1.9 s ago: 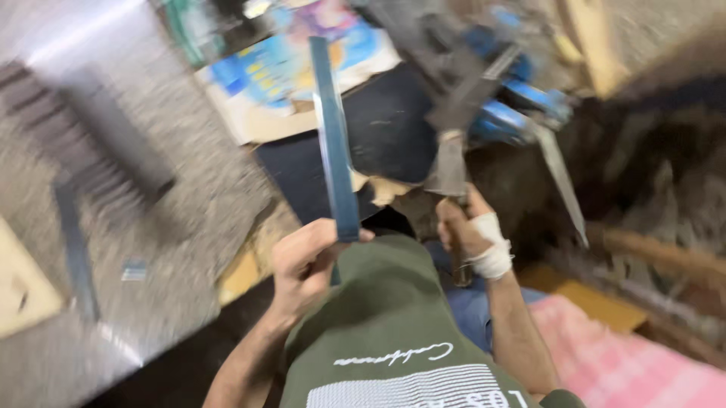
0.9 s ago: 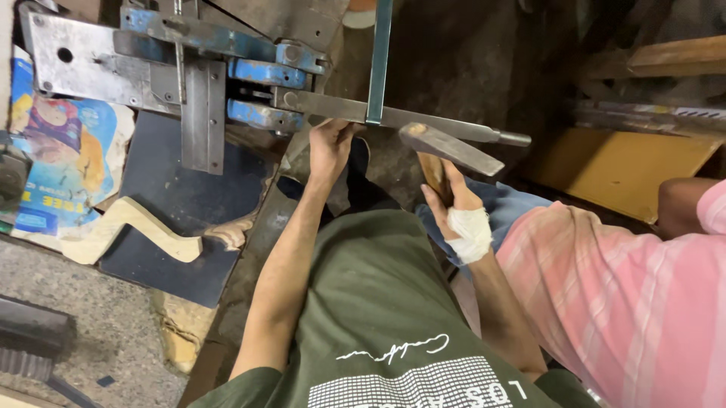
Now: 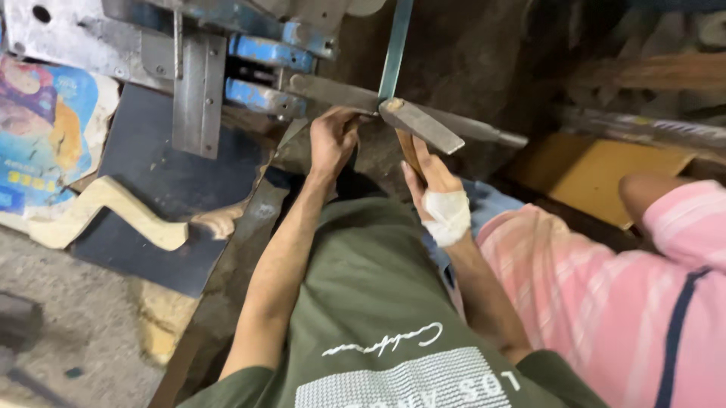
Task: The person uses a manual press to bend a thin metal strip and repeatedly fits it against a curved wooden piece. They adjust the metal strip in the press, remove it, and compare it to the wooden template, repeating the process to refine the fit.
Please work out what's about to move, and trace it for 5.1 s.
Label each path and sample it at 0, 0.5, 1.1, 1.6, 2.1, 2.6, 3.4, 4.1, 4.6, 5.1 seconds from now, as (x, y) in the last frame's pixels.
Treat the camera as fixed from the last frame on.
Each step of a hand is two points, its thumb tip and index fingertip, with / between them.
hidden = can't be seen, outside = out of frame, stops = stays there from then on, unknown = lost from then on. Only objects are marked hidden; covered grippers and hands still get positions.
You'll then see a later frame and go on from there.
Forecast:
bent blue steel strip: (392, 66) (393, 78) (394, 66) (384, 77) (131, 286) (136, 269) (117, 302) (130, 331) (122, 329) (180, 309)
wooden-handled hammer: (411, 142) (450, 161) (424, 139) (458, 144) (295, 244) (240, 190) (251, 197) stops
curved wooden template: (105, 190) (105, 190) (105, 190) (105, 190) (105, 190) (105, 190) (131, 237) (203, 287) (217, 277) (233, 271)
left hand: (355, 126)/(365, 115) (355, 123)/(363, 115) (361, 117)/(367, 107) (358, 134)/(364, 125) (185, 323)/(171, 305) (166, 294)/(157, 275) (165, 308)/(163, 280) (220, 316)/(234, 287) (218, 318)/(227, 289) (225, 319)/(229, 293)
right hand: (407, 172)/(418, 137) (431, 183)/(448, 162) (419, 170)/(438, 134) (441, 186)/(474, 140) (280, 292)/(256, 253) (233, 226)/(221, 207) (185, 284)/(177, 230) (249, 334)/(242, 276) (255, 327)/(253, 272) (266, 322)/(262, 272)

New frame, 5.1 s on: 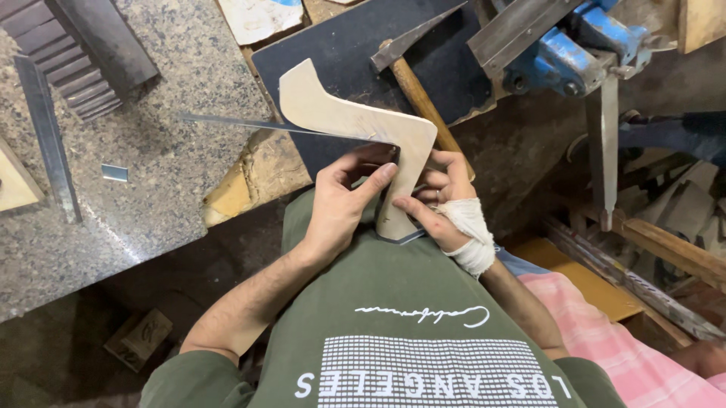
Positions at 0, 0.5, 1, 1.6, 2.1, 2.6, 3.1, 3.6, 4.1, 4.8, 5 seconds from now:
bent blue steel strip: (335, 135) (340, 144) (332, 155) (316, 119) (386, 176) outside outside outside outside outside outside
curved wooden template: (414, 134) (423, 145) (424, 152) (370, 70) stops
steel press lever handle: (606, 150) (606, 150) (606, 150) (606, 150) (606, 150) (606, 150) (566, 162) (558, 184) (554, 176) (548, 165) (558, 158)
left hand: (391, 171)/(392, 151) (401, 194)/(402, 168) (399, 199)/(399, 175) (321, 160)/(317, 130) (378, 175)/(392, 141) (461, 35)/(504, 5) outside outside outside outside outside
right hand: (398, 201)/(424, 154) (405, 210)/(432, 172) (406, 221)/(432, 180) (380, 127)/(385, 93) (434, 194)/(410, 173) (623, 173)/(652, 153) (620, 221)/(633, 207) (605, 232)/(618, 228) (597, 223)/(599, 225) (581, 215)/(589, 211) (575, 203)/(588, 194)

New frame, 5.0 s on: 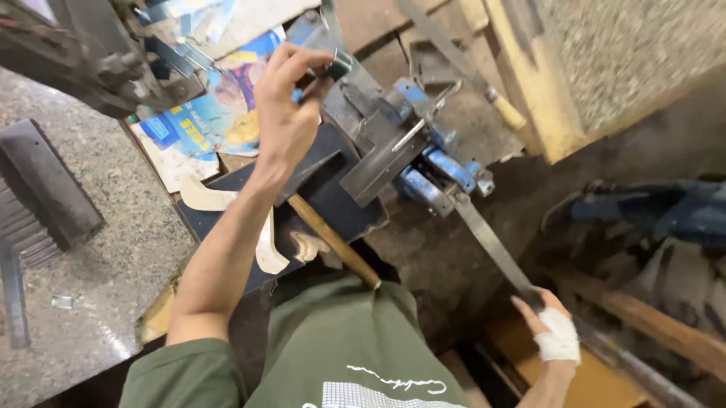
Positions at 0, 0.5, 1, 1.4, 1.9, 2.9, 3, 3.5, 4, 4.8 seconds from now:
bent blue steel strip: (337, 51) (183, 296) (171, 232) (158, 234) (176, 245) (217, 284) (218, 284) (189, 273) (147, 269) (210, 251)
wooden-handled hammer: (314, 221) (314, 221) (314, 221) (314, 221) (314, 221) (314, 221) (314, 221) (314, 221) (323, 206) (367, 238)
curved wooden template: (259, 210) (259, 210) (250, 213) (232, 213) (284, 162) (300, 253) (300, 254) (305, 197) (260, 169) (260, 169)
steel press lever handle: (497, 252) (464, 288) stops
left hand: (321, 95)/(330, 71) (174, 267)/(207, 234) (220, 254)/(211, 218) (204, 257)/(197, 223) (208, 274)/(201, 236) (275, 325)/(274, 282) (277, 324)/(274, 282) (242, 306)/(231, 270) (191, 322)/(182, 308) (239, 322)/(244, 320)
right hand: (515, 300)/(533, 288) (297, 253)/(274, 248) (235, 289)/(238, 285) (225, 297)/(216, 275) (270, 224)/(294, 171) (296, 315)/(314, 263) (296, 317)/(313, 264) (290, 252)/(312, 207) (335, 231)/(344, 208) (379, 259)/(392, 226)

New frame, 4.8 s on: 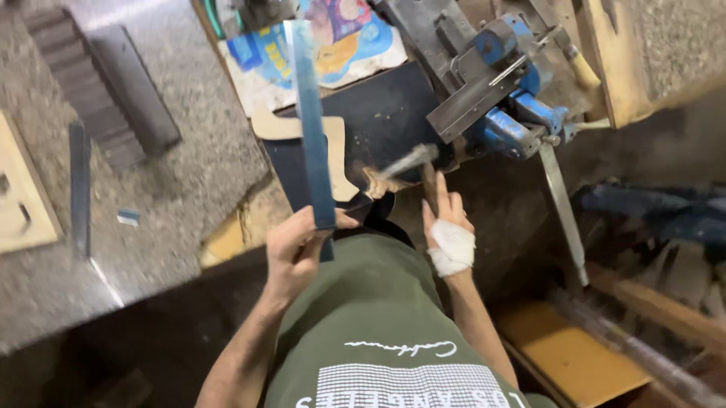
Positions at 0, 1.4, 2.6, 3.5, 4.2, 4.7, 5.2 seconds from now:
bent blue steel strip: (315, 153) (94, 274) (201, 201) (201, 202) (202, 200) (198, 202) (163, 231)
wooden-handled hammer: (429, 179) (276, 154) (261, 271) (242, 274) (244, 287) (242, 287) (347, 176)
grooved dark steel block: (100, 91) (114, 166) (121, 213) stops
left hand: (328, 229)/(343, 222) (133, 326)/(129, 312) (222, 244)/(220, 238) (215, 242)/(211, 238) (215, 238)/(212, 240) (214, 240)/(212, 237) (197, 265)/(189, 255)
right hand: (424, 207)/(442, 176) (155, 216)/(136, 159) (297, 295)/(305, 258) (275, 306)/(266, 284) (262, 315)/(245, 298) (255, 312)/(235, 293) (351, 217)/(344, 190)

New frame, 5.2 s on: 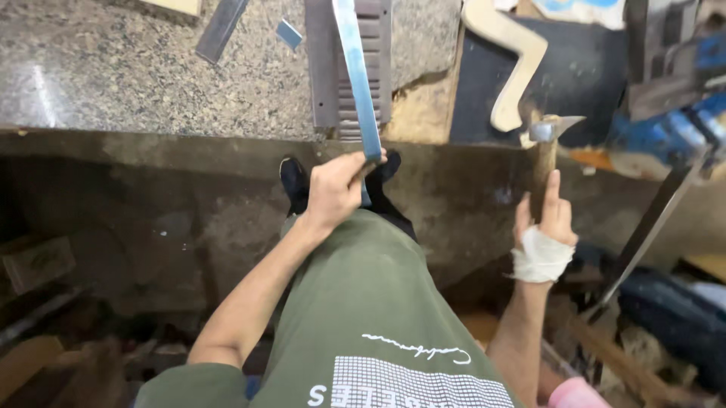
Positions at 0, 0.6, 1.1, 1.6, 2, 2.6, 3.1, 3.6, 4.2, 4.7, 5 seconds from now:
bent blue steel strip: (365, 108) (451, 52) (440, 34) (457, 72) (449, 101) (448, 119) (491, 104) (649, 109) (684, 37) (645, 50) (646, 50)
curved wooden template: (531, 46) (531, 46) (504, 72) (524, 107) (514, 143) (503, 169) (509, 145) (501, 115) stops
steel press lever handle: (641, 240) (641, 240) (641, 240) (641, 240) (641, 240) (641, 240) (641, 240) (641, 240) (567, 256) (547, 272) (547, 265)
left hand: (372, 162)/(377, 148) (457, 101)/(465, 82) (465, 100)/(478, 80) (483, 146)/(495, 119) (485, 172)/(493, 149) (487, 189)/(491, 173) (478, 157)/(484, 134) (571, 160)/(616, 154) (641, 51)/(669, 47) (616, 48)/(637, 49) (615, 48)/(637, 52)
right hand: (528, 197)/(557, 171) (497, 96)/(528, 67) (486, 99)/(499, 68) (509, 137)/(525, 100) (502, 172)/(524, 133) (498, 192)/(523, 153) (516, 159)/(533, 135) (571, 177)/(602, 162) (562, 300)/(564, 306) (563, 322)/(567, 329) (554, 306)/(559, 311)

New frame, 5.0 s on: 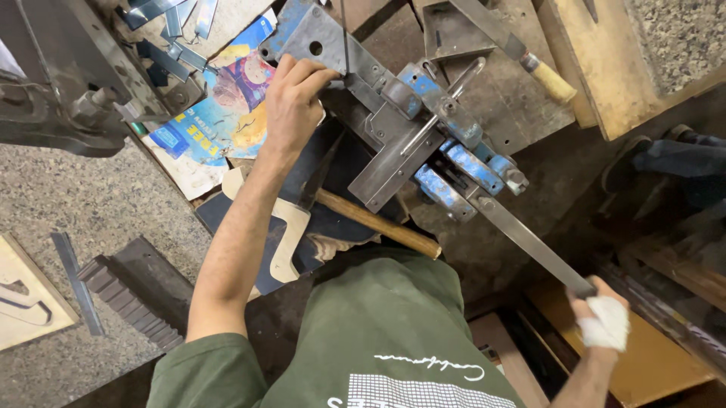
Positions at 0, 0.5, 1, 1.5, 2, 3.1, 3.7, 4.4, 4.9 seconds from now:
bent blue steel strip: (346, 51) (352, 53) (297, 62) (141, 308) (162, 259) (182, 310) (195, 300) (181, 287) (165, 302)
curved wooden template: (296, 215) (296, 215) (296, 215) (296, 215) (276, 212) (277, 280) (281, 272) (254, 254) (250, 259)
steel press lever handle: (533, 245) (534, 246) (528, 242) (525, 275) stops
left hand: (314, 87)/(332, 71) (307, 79)/(329, 68) (286, 115)/(283, 100) (179, 360)/(153, 343) (207, 275)/(202, 264) (248, 334)/(249, 310) (257, 326)/(260, 304) (237, 307)/(239, 281) (243, 307)/(242, 282)
right hand: (571, 291)/(587, 288) (571, 296)/(584, 293) (538, 277)/(568, 257) (266, 282)/(264, 249) (255, 236)/(259, 210) (258, 321)/(244, 287) (266, 312)/(249, 281) (239, 294)/(225, 261) (237, 293)/(214, 266)

